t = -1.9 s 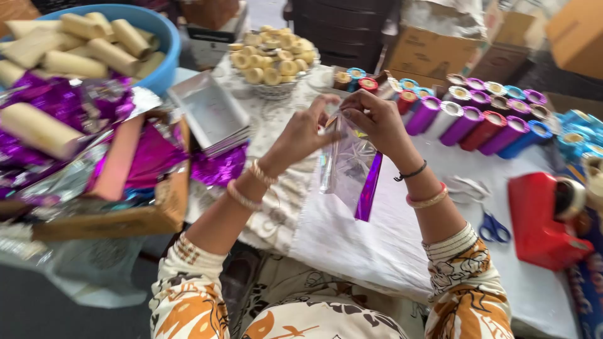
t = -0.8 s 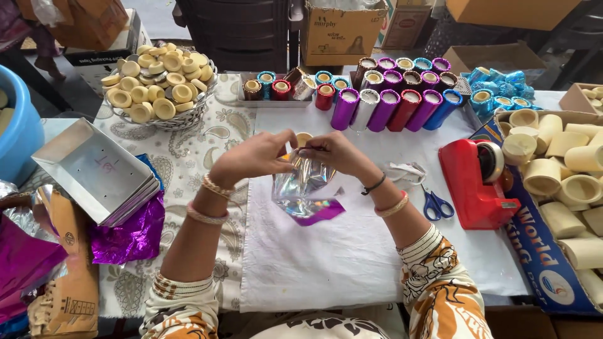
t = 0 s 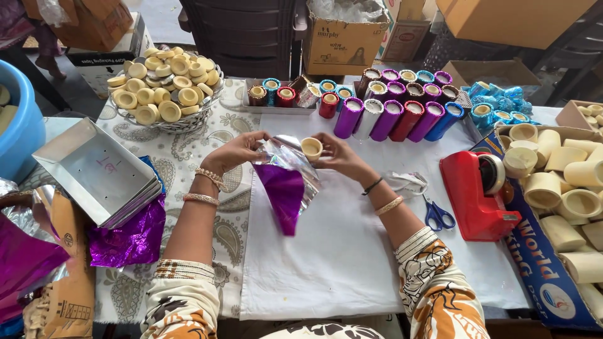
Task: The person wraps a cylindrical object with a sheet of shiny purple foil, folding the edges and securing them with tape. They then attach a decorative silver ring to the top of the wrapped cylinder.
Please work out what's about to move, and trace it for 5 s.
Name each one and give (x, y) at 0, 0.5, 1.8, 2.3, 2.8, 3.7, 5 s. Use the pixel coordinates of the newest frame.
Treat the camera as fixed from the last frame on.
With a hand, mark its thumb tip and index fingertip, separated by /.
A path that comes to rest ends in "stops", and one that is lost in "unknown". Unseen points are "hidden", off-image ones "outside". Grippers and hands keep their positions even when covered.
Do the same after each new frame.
purple and silver foil sheet: (285, 179) (288, 169) (294, 162) (293, 161) (296, 161) (296, 163) (291, 147)
cream hollow cylinder: (310, 153) (336, 149) stops
left hand: (270, 158)/(277, 144) (271, 148)/(270, 134) (276, 151)/(273, 137) (277, 149)/(274, 137) (276, 152)/(274, 138) (271, 152)/(274, 137) (272, 159)/(280, 131)
right hand: (310, 165)/(308, 142) (337, 155)/(338, 133) (373, 102)/(379, 100) (385, 112)/(377, 108) (385, 111)/(377, 111) (381, 110)/(376, 112) (320, 187)/(320, 185)

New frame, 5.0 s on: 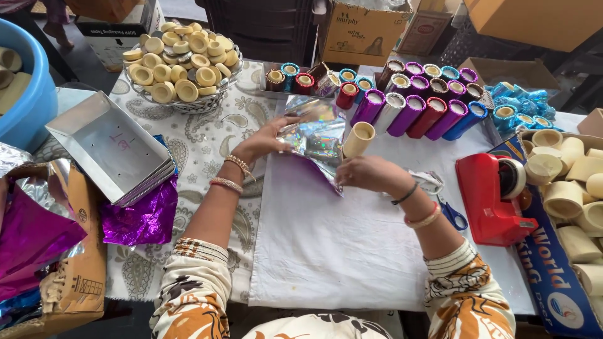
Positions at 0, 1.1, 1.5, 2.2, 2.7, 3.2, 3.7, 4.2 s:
purple and silver foil sheet: (313, 139) (313, 151) (316, 137) (336, 135) (316, 150) (321, 164) (320, 146) (320, 139)
cream hollow cylinder: (358, 140) (391, 140) (395, 138) stops
left hand: (292, 149)/(301, 122) (293, 161)/(300, 114) (294, 153)/(298, 119) (306, 147)/(312, 141) (296, 142)/(299, 123) (295, 157)/(303, 106) (291, 159)/(301, 119) (323, 190)/(323, 174)
right hand: (340, 182)/(340, 180) (380, 144)/(396, 118) (351, 169)/(340, 156) (371, 130)/(363, 130) (347, 155)/(360, 124) (351, 158)/(356, 150) (339, 193)/(331, 178) (336, 187)/(339, 177)

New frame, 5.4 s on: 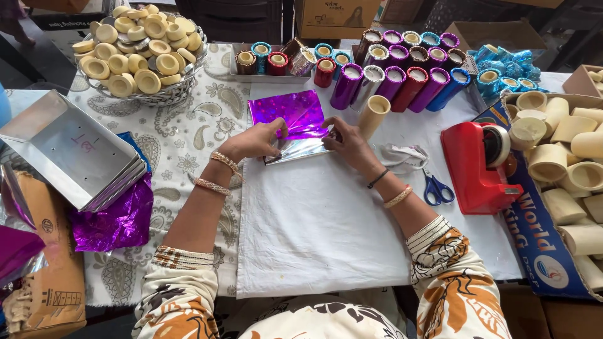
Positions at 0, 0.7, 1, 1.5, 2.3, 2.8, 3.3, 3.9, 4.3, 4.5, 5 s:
cream hollow cylinder: (373, 116) (373, 116) (373, 116) (373, 116) (373, 116) (373, 116) (373, 116) (373, 116) (373, 116) (371, 119) (359, 114)
left hand: (281, 154)/(284, 134) (272, 158)/(283, 139) (269, 159)/(280, 142) (272, 161)/(277, 145) (266, 150)/(269, 134) (281, 140)/(288, 127) (286, 179)/(288, 148) (294, 162)/(295, 149) (292, 173)/(292, 164) (292, 170)/(297, 161) (285, 165)/(299, 157)
right hand: (322, 140)/(323, 128) (316, 146)/(319, 124) (316, 140)/(320, 126) (318, 145)/(319, 128) (319, 160)/(304, 153) (313, 161)/(306, 154) (316, 163)/(306, 154) (322, 160)/(309, 154) (330, 158)/(323, 153) (362, 113)/(369, 104) (352, 131)/(358, 105)

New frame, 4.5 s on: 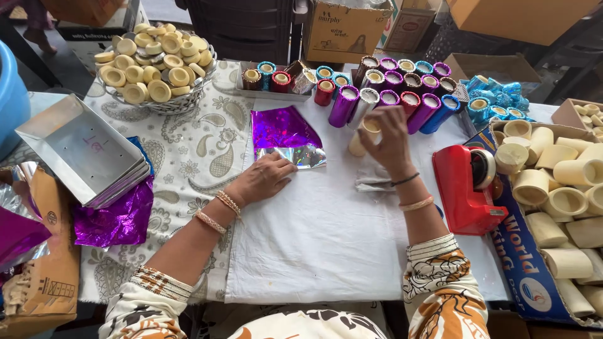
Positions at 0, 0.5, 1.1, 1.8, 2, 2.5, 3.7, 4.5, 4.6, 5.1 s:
purple and silver foil sheet: (286, 137) (284, 138) (282, 124) (284, 125) stops
cream hollow cylinder: (365, 137) (355, 131) (288, 142) (287, 144) (288, 144) (293, 146) (295, 143) (286, 144) (287, 144) (299, 145)
left hand: (289, 180)/(294, 172) (282, 175)/(296, 169) (288, 177)/(294, 168) (284, 176)/(288, 172) (277, 171)/(281, 169) (277, 155)/(278, 150) (283, 150)/(283, 138) (276, 140)/(273, 138) (275, 140)/(273, 138) (288, 150)/(293, 142)
right hand: (356, 130)/(363, 122) (347, 146)/(354, 123) (290, 159)/(281, 129) (297, 162)/(282, 132) (297, 158)/(285, 130) (293, 161)/(284, 142) (297, 154)/(293, 138) (299, 143)/(290, 136) stops

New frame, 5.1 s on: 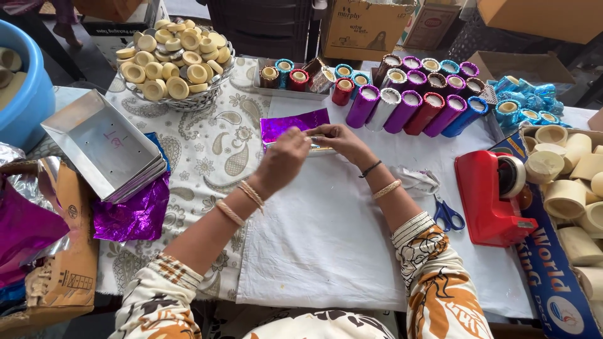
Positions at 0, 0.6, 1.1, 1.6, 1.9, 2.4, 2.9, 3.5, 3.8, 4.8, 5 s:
piece of clear tape: hidden hidden hidden hidden hidden (507, 196) (525, 200) (517, 220) (466, 224) (314, 138) (314, 138)
left hand: (301, 147)/(307, 140) (296, 139)/(294, 137) (285, 145)/(312, 139) (283, 144)/(314, 136) (279, 142)/(308, 134) (282, 142)/(311, 135) stops
right hand: (313, 140)/(306, 134) (320, 139)/(307, 132) (321, 139)/(307, 132) (381, 126)/(373, 114) (538, 178)/(534, 177) (514, 202)/(522, 202) (528, 203)/(529, 201) (514, 225)/(522, 225) (470, 229)/(472, 221) (317, 138)/(316, 133) (315, 140)/(316, 134)

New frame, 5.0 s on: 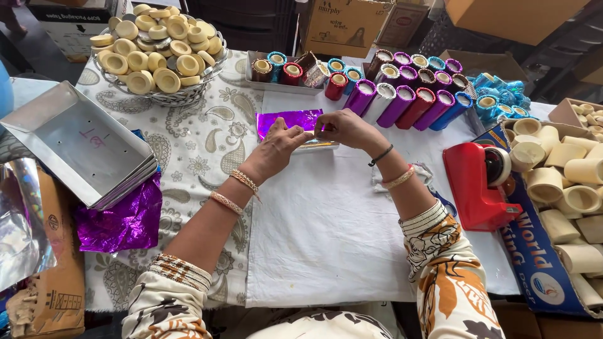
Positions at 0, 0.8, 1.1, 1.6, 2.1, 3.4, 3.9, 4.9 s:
piece of clear tape: (316, 134) (320, 133) (329, 129) (317, 131) (317, 133) (318, 134) hidden hidden
left hand: (287, 143)/(315, 133) (287, 143)/(314, 134) (288, 143)/(313, 134) (288, 143)/(314, 134) (288, 143)/(317, 133) (290, 142)/(318, 134) (285, 141)/(316, 127) (288, 131)/(278, 126)
right hand: (317, 136)/(317, 130) (323, 135)/(325, 131) (330, 125)/(332, 124) (319, 135)/(323, 132) (316, 130)/(313, 121) (326, 133)/(316, 127) (334, 110)/(331, 108) (304, 144)/(296, 133)

